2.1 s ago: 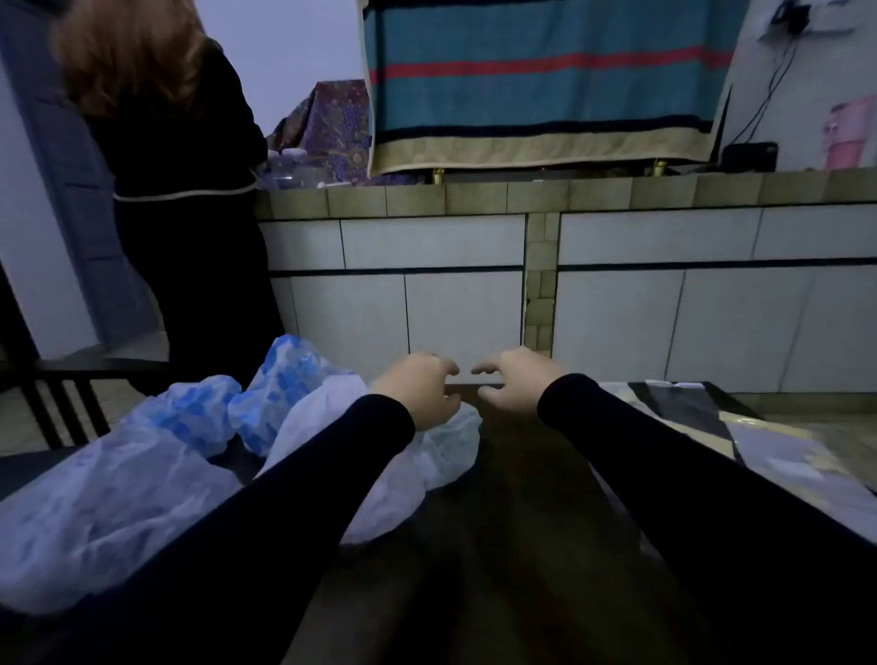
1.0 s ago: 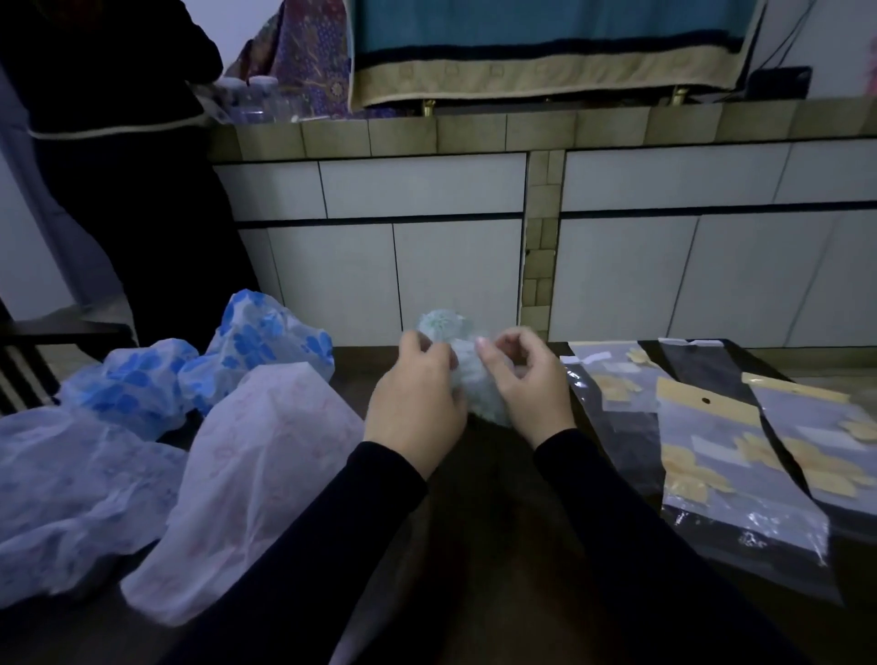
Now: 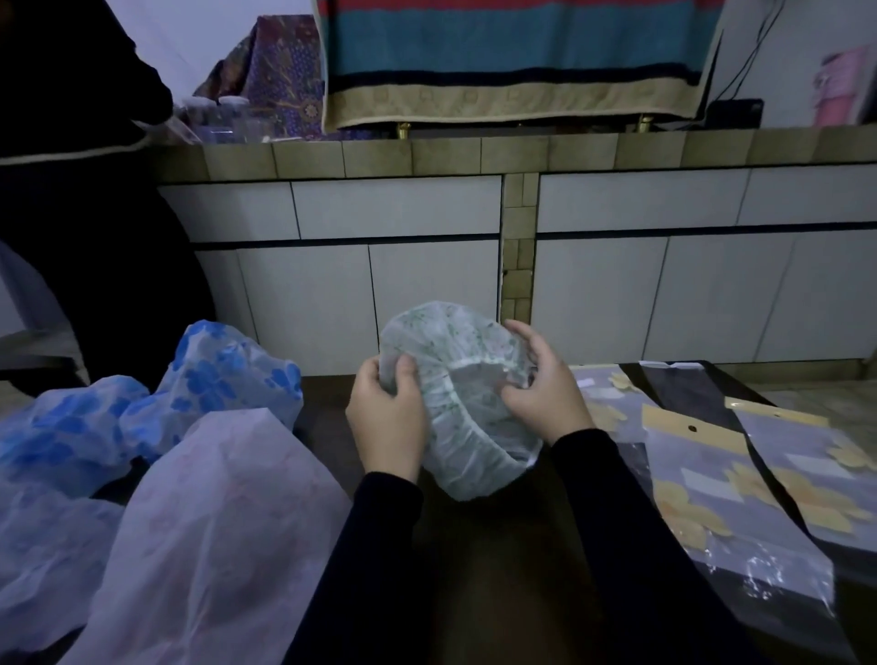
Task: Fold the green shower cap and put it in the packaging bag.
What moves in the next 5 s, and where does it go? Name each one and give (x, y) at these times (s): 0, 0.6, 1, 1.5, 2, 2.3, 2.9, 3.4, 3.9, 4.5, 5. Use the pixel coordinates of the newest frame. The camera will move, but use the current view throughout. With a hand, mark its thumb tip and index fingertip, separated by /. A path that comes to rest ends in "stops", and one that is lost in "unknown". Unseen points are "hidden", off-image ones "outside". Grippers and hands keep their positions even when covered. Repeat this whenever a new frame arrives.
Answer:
green patterned shower cap: (460, 398) (457, 431) (460, 450) (463, 436) (466, 429) (478, 436) (464, 410) (429, 401) (427, 408) (435, 410) (461, 416)
left hand: (403, 358)/(407, 378) (385, 399)/(370, 348) (458, 372)/(441, 365) (403, 368)/(406, 356) (406, 374)/(410, 346) (432, 371)/(423, 381) (461, 348)/(439, 306) (377, 343)/(388, 360) (356, 352)/(363, 361) (333, 382)/(331, 385) (393, 367)/(377, 356)
right hand: (493, 385)/(497, 325) (490, 366)/(484, 388) (466, 373)/(464, 390) (488, 363)/(498, 379) (515, 351)/(508, 365) (516, 333)/(533, 384) (482, 360)/(478, 365) (479, 390)/(477, 381) (473, 388)/(476, 385) (541, 351)/(523, 336) (568, 339)/(543, 351)

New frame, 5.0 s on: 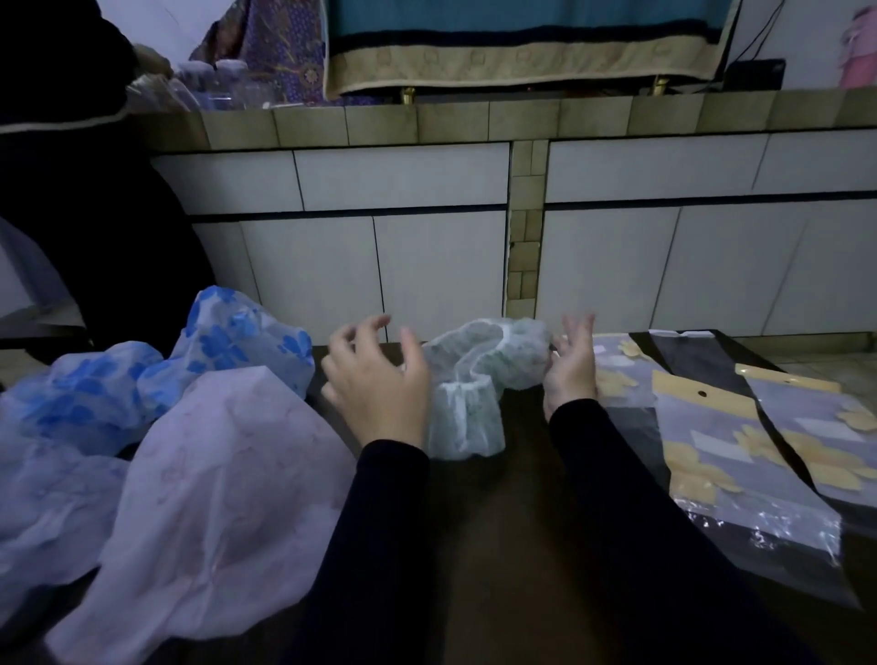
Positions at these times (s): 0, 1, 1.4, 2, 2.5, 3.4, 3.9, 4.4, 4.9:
green patterned shower cap: (473, 380) (446, 405) (455, 443) (453, 453) (449, 442) (456, 437) (455, 450) (455, 439) (460, 437)
left hand: (407, 330)/(389, 320) (466, 401)/(438, 383) (433, 378)/(423, 374) (421, 390)/(416, 385) (403, 355)/(399, 353) (413, 339)/(385, 339) (442, 393)/(406, 385) (477, 436)/(448, 392) (484, 443)/(463, 476)
right hand: (581, 303)/(554, 317) (506, 371)/(506, 337) (474, 395)/(488, 407) (482, 376)/(487, 368) (492, 341)/(492, 357) (486, 338)/(500, 338) (450, 397)/(456, 375) (496, 431)/(484, 405) (572, 488)/(506, 473)

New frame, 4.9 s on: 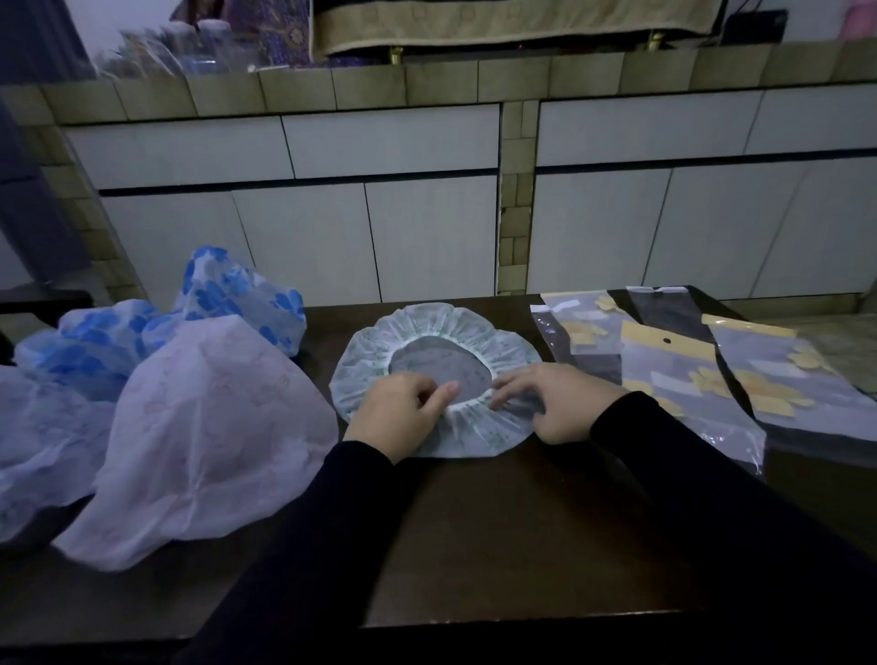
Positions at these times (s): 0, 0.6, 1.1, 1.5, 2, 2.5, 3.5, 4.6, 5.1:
green patterned shower cap: (438, 377) (445, 348) (455, 339) (454, 350) (448, 359) (443, 360) (429, 367) (424, 366) (431, 365)
left hand: (458, 381)/(440, 411) (447, 386)/(440, 377) (425, 367)/(405, 341) (396, 339)/(374, 350) (378, 357)/(367, 364) (366, 360)/(358, 346) (423, 367)/(394, 345) (417, 373)/(389, 380) (421, 386)/(425, 374)
right hand: (539, 420)/(481, 409) (497, 418)/(487, 365) (502, 323)/(508, 328) (510, 318)/(511, 324) (510, 328)/(506, 318) (491, 322)/(498, 327) (439, 355)/(431, 334) (448, 341)/(444, 325) (440, 410)/(434, 375)

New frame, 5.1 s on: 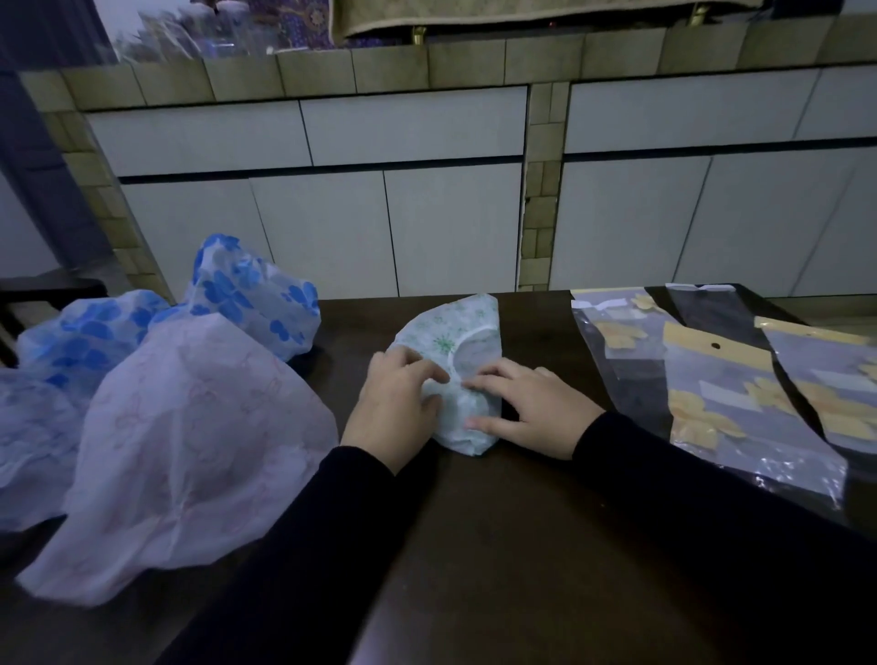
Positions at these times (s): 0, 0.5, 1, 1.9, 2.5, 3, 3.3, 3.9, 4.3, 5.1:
left hand: (442, 391)/(447, 377) (466, 435)/(468, 417) (455, 407)/(453, 416) (466, 431)/(460, 409) (447, 392)/(442, 397) (434, 389)/(427, 396) (432, 398)/(440, 401) (433, 406)/(432, 394) (439, 390)/(432, 399) (455, 413)/(445, 391)
right hand: (464, 418)/(456, 378) (482, 432)/(481, 432) (480, 398)/(484, 400) (480, 411)/(472, 399) (482, 378)/(485, 388) (478, 376)/(489, 387) (475, 386)/(470, 385) (476, 402)/(469, 389) (486, 374)/(490, 389) (482, 399)/(483, 378)

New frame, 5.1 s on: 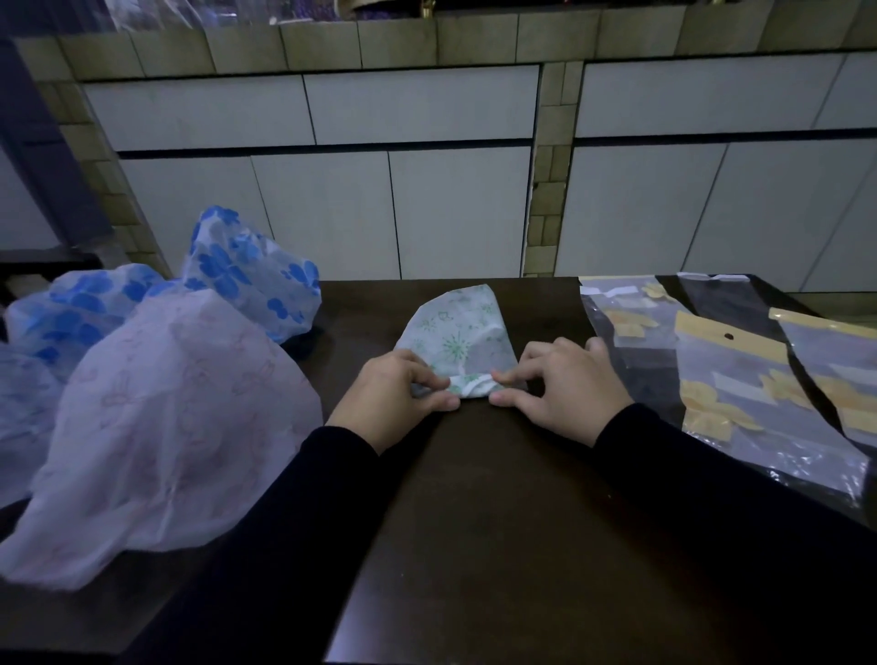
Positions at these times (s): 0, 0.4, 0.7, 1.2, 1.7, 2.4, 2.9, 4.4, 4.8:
green patterned shower cap: (458, 346) (460, 337) (467, 344) (466, 346) (469, 349) (473, 349) (476, 351) stops
left hand: (457, 398)/(447, 375) (448, 374)/(446, 369) (440, 359)/(433, 364) (443, 358)/(434, 359) (461, 385)/(447, 365) (460, 366)/(454, 366) (459, 356)/(446, 363) (451, 356)/(454, 354) (453, 336)/(443, 344)
right hand: (486, 384)/(488, 363) (494, 357)/(495, 358) (495, 351)/(496, 362) (499, 357)/(481, 350) (490, 376)/(491, 354) (500, 362)/(494, 366) (503, 353)/(504, 356) (500, 357)/(503, 356) (507, 337)/(514, 345)

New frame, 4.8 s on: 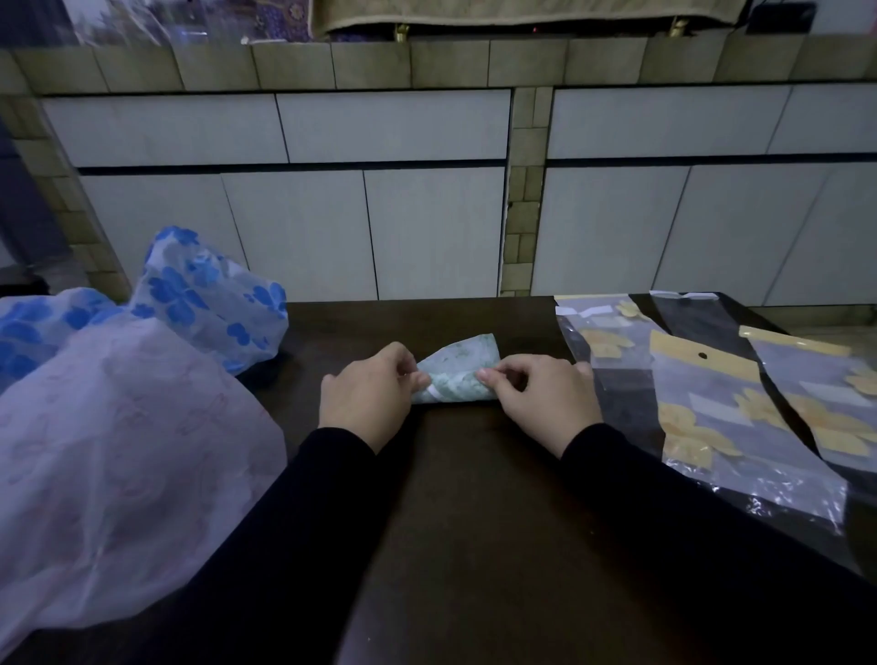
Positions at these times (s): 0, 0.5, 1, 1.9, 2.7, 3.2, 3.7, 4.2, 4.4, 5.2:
green patterned shower cap: (456, 374) (465, 374) (462, 375) (465, 373) (471, 370) (469, 363) (470, 363) (465, 365) (460, 367) (511, 368)
left hand: (426, 361)/(416, 369) (439, 374)/(441, 369) (438, 386)/(438, 366) (439, 350)/(441, 357) (455, 365)/(451, 358) (459, 352)/(451, 350) (458, 348)/(447, 352) (443, 345)/(453, 351) (462, 375)/(448, 356) (484, 371)/(497, 353)
right hand: (482, 361)/(490, 368) (480, 363)/(482, 364) (478, 379)/(480, 367) (490, 351)/(500, 355) (487, 358)/(498, 353) (494, 347)/(500, 350) (495, 344)/(500, 346) (469, 368)/(477, 344) (470, 359)/(470, 345) (505, 362)/(519, 339)

